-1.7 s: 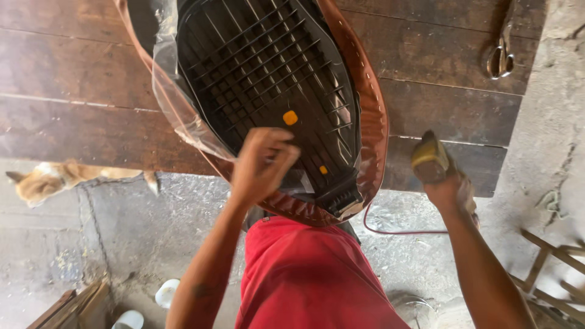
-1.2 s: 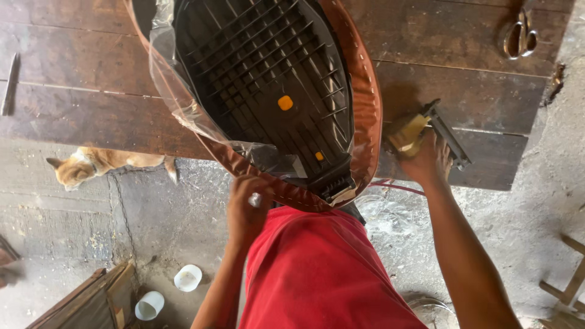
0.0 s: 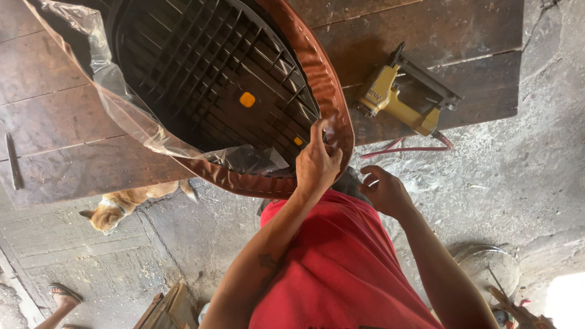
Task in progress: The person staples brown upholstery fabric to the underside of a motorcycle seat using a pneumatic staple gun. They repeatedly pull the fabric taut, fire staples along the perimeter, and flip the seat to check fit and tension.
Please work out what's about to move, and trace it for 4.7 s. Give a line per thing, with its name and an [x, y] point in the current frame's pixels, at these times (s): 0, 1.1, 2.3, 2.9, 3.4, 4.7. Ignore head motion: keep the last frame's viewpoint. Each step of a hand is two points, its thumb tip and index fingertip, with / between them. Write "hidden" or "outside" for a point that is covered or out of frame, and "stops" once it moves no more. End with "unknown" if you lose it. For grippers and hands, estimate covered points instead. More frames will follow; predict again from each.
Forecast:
motorcycle seat with brown cover: [197, 50] [195, 54] [203, 55] [242, 119] [234, 118] [175, 84]
left hand: [338, 149]/[322, 119] [336, 145]/[320, 137] [148, 124]/[131, 114] [153, 132]/[158, 109] [168, 120]/[154, 77] [146, 122]/[59, 40]
right hand: [359, 187]/[363, 172] [360, 194]/[359, 185] [263, 57]/[271, 42] [291, 203]/[277, 178] [237, 214]/[256, 207] [259, 68]/outside

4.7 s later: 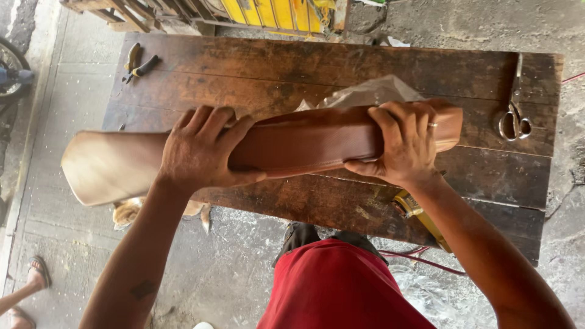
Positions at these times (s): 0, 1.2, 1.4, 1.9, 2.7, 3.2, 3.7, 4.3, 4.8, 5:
motorcycle seat with brown cover: [270, 146] [274, 134] [274, 132] [274, 132] [271, 136] [277, 172] [273, 141] [286, 156] [284, 162] [283, 162]
left hand: [265, 173]/[251, 116] [334, 111]/[308, 104] [333, 105]/[308, 104] [335, 97]/[310, 100] [299, 149]/[297, 101] [193, 225]/[191, 182] [235, 224]/[208, 187] [306, 214]/[303, 195] [347, 221]/[356, 198] [343, 219]/[358, 197]
right hand: [346, 165]/[375, 110] [357, 143]/[380, 109] [366, 111]/[381, 114] [363, 96]/[369, 88] [341, 130]/[362, 112] [344, 199]/[366, 161] [339, 169]/[357, 158] [361, 196]/[360, 188] [356, 195]/[361, 184] [353, 191]/[360, 184]

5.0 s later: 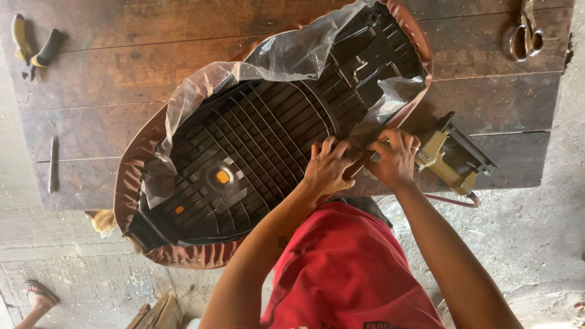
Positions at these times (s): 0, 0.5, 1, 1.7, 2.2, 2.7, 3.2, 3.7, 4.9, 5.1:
yellow pneumatic staple gun: [452, 158] [439, 154] [444, 162] [396, 155] [393, 168] [394, 168] [395, 183] [385, 180] [370, 189] [361, 192]
left hand: [352, 185]/[364, 157] [351, 186]/[363, 156] [357, 187]/[368, 155] [364, 189]/[373, 153] [363, 191]/[367, 160] [365, 188]/[371, 152] [345, 194]/[339, 187] [338, 194]/[340, 187] stops
right hand: [359, 154]/[367, 145] [424, 177]/[462, 140] [431, 161]/[445, 157] [393, 158]/[414, 171] [391, 171]/[404, 179] [392, 171]/[403, 178] [393, 183]/[409, 193] [386, 182]/[400, 188] [376, 196]/[386, 203] [366, 200]/[377, 207]

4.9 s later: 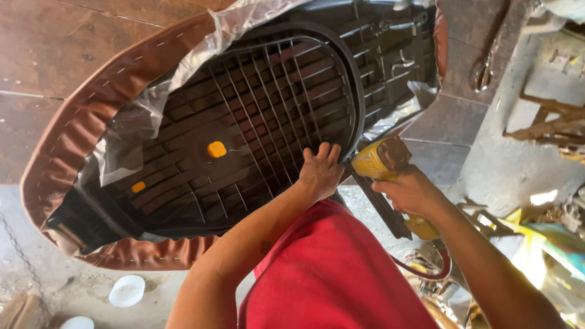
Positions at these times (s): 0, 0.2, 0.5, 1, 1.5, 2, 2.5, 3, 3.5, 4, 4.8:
motorcycle seat with brown cover: [265, 110] [262, 108] [264, 106] [273, 106] [281, 109] [269, 110] stops
yellow pneumatic staple gun: [393, 183] [387, 186] [396, 190] [394, 234] [370, 256] [383, 226] [367, 195] [364, 202] [362, 210] [364, 210] [350, 216]
left hand: [334, 178]/[334, 172] [333, 180]/[334, 172] [335, 178]/[334, 171] [320, 191]/[315, 185] [311, 185]/[307, 180] [311, 190]/[310, 185] [309, 190]/[317, 185] [308, 193]/[317, 186] [309, 193]/[317, 188] [311, 194]/[319, 188] [302, 198]/[314, 194]
right hand: [376, 187]/[382, 195] [369, 190]/[376, 198] [377, 190]/[384, 197] [382, 231]/[381, 232] [361, 256]/[363, 253] [372, 228]/[382, 203] [356, 200]/[357, 200] [353, 209]/[352, 207] [352, 218]/[350, 216] [350, 214]/[352, 218] [334, 227]/[333, 221]

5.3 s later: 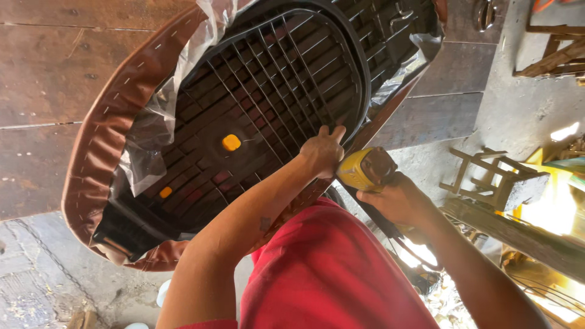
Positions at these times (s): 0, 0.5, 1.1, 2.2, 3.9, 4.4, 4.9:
motorcycle seat with brown cover: [271, 93] [273, 93] [271, 95] [267, 91] hidden hidden [296, 98]
yellow pneumatic staple gun: [377, 186] [371, 190] [387, 182] [466, 128] hidden hidden [447, 97]
left hand: [328, 174]/[331, 166] [330, 173]/[335, 164] [328, 138]/[338, 133] [340, 173]/[340, 155] outside outside outside
right hand: [361, 195]/[370, 184] [367, 201]/[358, 197] [374, 185]/[379, 179] [448, 128]/[454, 118] unknown

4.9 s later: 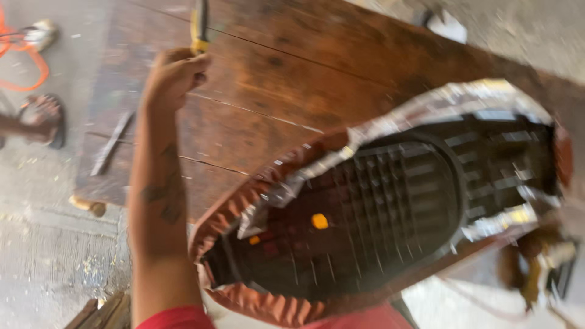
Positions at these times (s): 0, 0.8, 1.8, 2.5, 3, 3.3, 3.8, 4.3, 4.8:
motorcycle seat with brown cover: [384, 201] [392, 204] [382, 209] [392, 220] [388, 214] [384, 212] [385, 213] [394, 211] [385, 198]
yellow and black pliers: [198, 38] [468, 325] [455, 261] [454, 272] [456, 266] [455, 262] [454, 272] [532, 291] [485, 257]
left hand: [217, 52]/[215, 46] outside/[452, 309] [388, 290]/[395, 271] [362, 319]/[360, 293] [359, 322]/[354, 284] [353, 313]/[350, 282] [353, 313]/[351, 281] [367, 314]/[361, 278] [392, 280]/[411, 267]
right hand: [473, 315]/[494, 302] outside/[476, 311] [481, 272]/[468, 261] [479, 288]/[458, 272] [486, 278]/[463, 266] [486, 276]/[460, 262] [472, 284]/[459, 272] [547, 312]/[529, 291] [477, 280]/[491, 257]

